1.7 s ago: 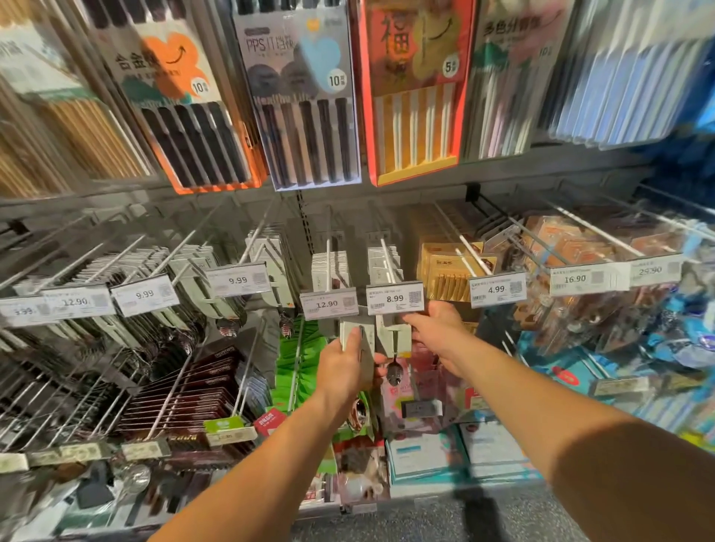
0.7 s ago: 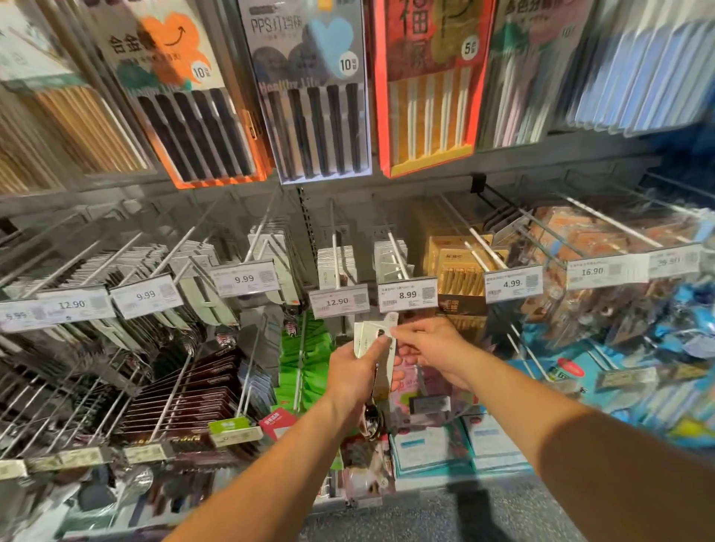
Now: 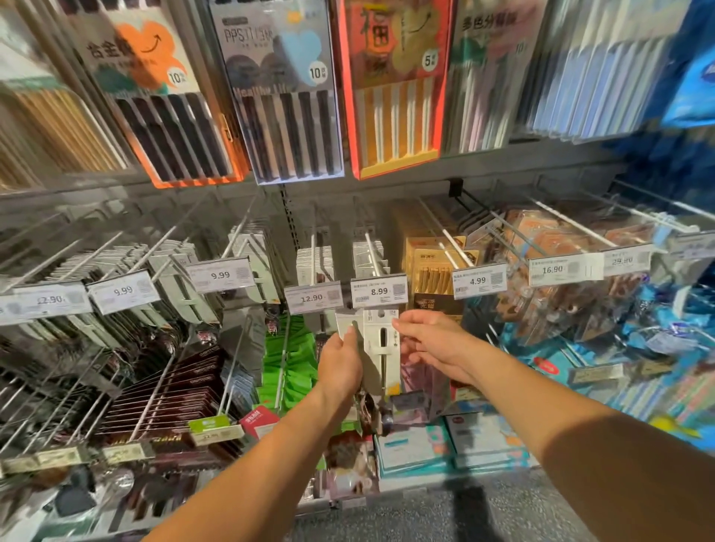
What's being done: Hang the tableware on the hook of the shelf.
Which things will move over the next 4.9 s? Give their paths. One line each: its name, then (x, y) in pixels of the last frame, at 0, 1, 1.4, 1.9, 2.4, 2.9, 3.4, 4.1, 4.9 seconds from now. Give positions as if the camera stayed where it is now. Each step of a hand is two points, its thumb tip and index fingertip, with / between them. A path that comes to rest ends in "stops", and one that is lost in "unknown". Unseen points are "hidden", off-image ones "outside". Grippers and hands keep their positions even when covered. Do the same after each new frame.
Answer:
spoon on white card: (382, 358) (374, 333) (377, 336) (374, 331) (378, 324) (369, 263) (369, 263) hidden hidden
spoon on white card: (351, 335) (342, 354) (340, 354) (341, 352) (341, 350) (375, 349) (380, 347) (378, 337) (373, 305)
left hand: (352, 326)/(366, 343) (350, 348)/(354, 359) (350, 349)/(355, 357) (349, 349)/(357, 358) (349, 349)/(356, 358) (380, 351)/(387, 352) (387, 336)/(393, 340) (371, 317)/(385, 328) (398, 363)/(400, 372)
right hand: (390, 328)/(389, 327) (392, 307)/(387, 297) (396, 305)/(392, 295) (393, 306)/(390, 295) (388, 299)/(384, 288) (384, 332)/(387, 325) (391, 363)/(392, 363) (385, 338)/(387, 341) (400, 348)/(402, 357)

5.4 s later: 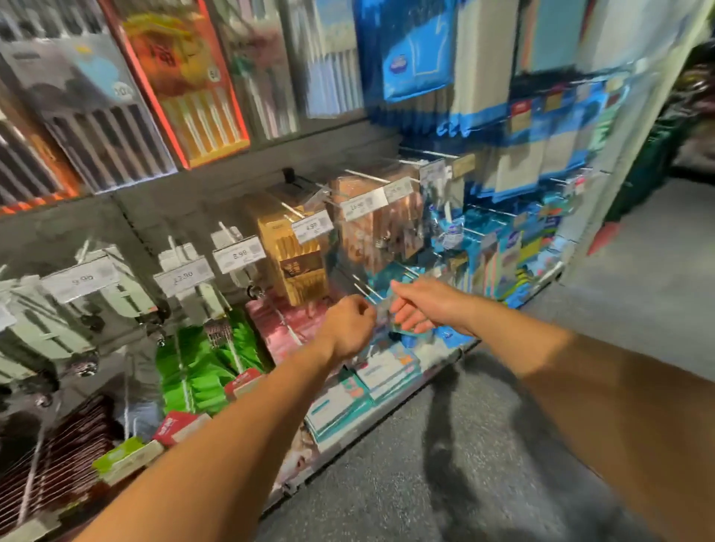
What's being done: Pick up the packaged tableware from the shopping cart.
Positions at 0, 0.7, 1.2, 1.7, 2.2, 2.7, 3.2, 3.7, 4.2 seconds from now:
left hand: (372, 310)/(376, 322) outside outside outside outside outside outside outside outside
right hand: (390, 281)/(395, 312) outside outside outside outside outside outside outside outside

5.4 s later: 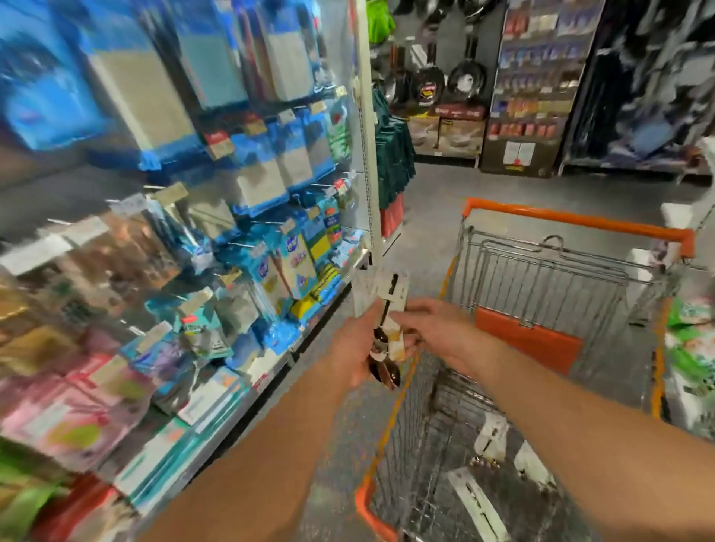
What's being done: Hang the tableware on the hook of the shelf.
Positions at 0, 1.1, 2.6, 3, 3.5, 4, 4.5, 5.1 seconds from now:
spoon on white card: (388, 313) outside outside outside outside outside hidden hidden
left hand: (384, 299)/(403, 312) outside outside outside outside outside outside outside
right hand: (393, 318)/(395, 315) outside outside outside outside outside outside outside

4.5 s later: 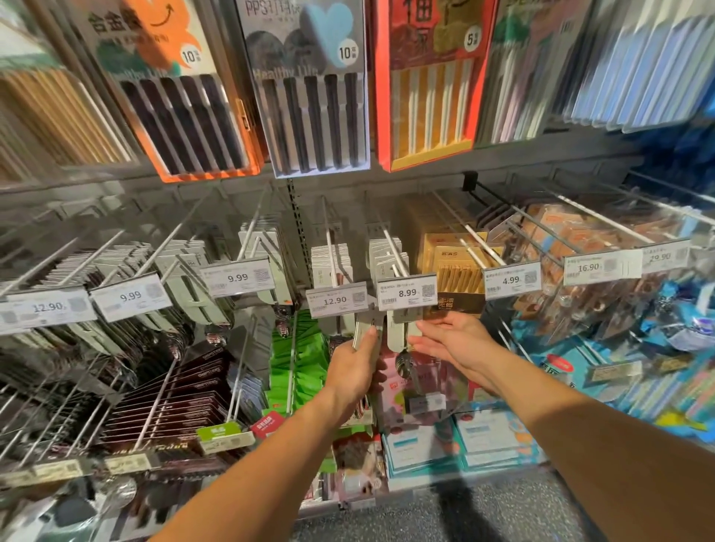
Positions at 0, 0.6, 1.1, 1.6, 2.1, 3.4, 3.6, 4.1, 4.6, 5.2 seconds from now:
spoon on white card: (402, 333) (399, 315) (390, 262) hidden hidden hidden hidden hidden hidden hidden
spoon on white card: (366, 341) (368, 350) (400, 361) (399, 342) (405, 337) (393, 261) (393, 261) hidden hidden hidden
spoon on white card: hidden hidden (373, 352) (368, 351) (370, 342) (412, 341) (408, 340) (406, 332) (403, 320) (398, 309)
left hand: (375, 326)/(389, 359) (378, 336)/(390, 358) (367, 330)/(401, 336) (355, 322)/(390, 356) (360, 315)/(393, 347) (407, 322)/(422, 351) (400, 318)/(418, 351) (395, 310)/(400, 339) (390, 315)/(386, 322) (453, 377)/(450, 382)
right hand: (415, 327)/(417, 323) (416, 314)/(423, 308) (413, 359)/(414, 352) (413, 329)/(417, 324) (416, 323)/(419, 316) (423, 328)/(425, 324) (417, 324)/(420, 322) (416, 318)/(416, 309) (416, 304)/(418, 297) (462, 351)/(463, 355)

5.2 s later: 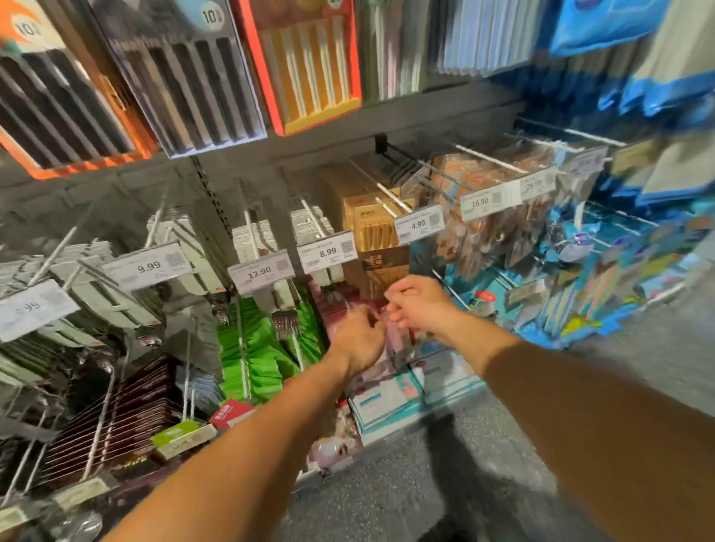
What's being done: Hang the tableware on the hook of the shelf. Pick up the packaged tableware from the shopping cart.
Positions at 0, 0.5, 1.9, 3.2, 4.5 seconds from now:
left hand: (385, 321)/(383, 326) (705, 424)/outside outside outside outside
right hand: (389, 296)/(389, 299) outside outside outside outside

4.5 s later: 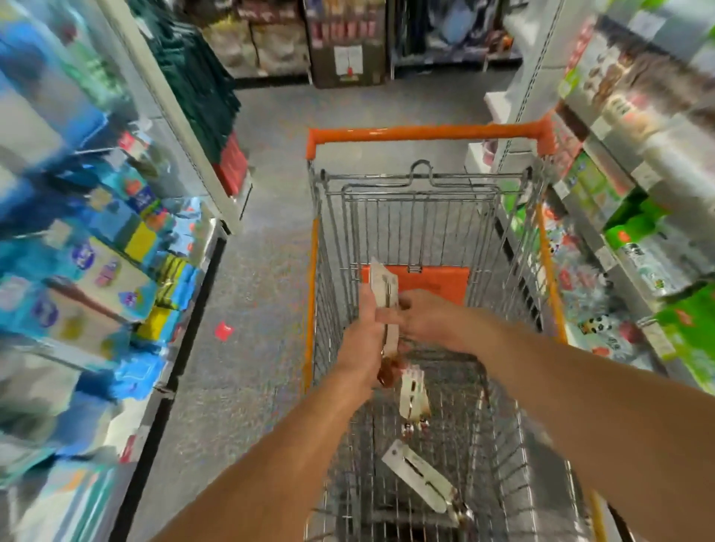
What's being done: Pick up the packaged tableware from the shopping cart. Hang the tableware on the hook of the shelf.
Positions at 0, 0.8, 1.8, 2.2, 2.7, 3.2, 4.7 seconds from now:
spoon on white card: (387, 318) outside hidden outside hidden hidden hidden
left hand: (366, 284)/(408, 317) outside unknown
right hand: (363, 310)/(368, 320) outside unknown

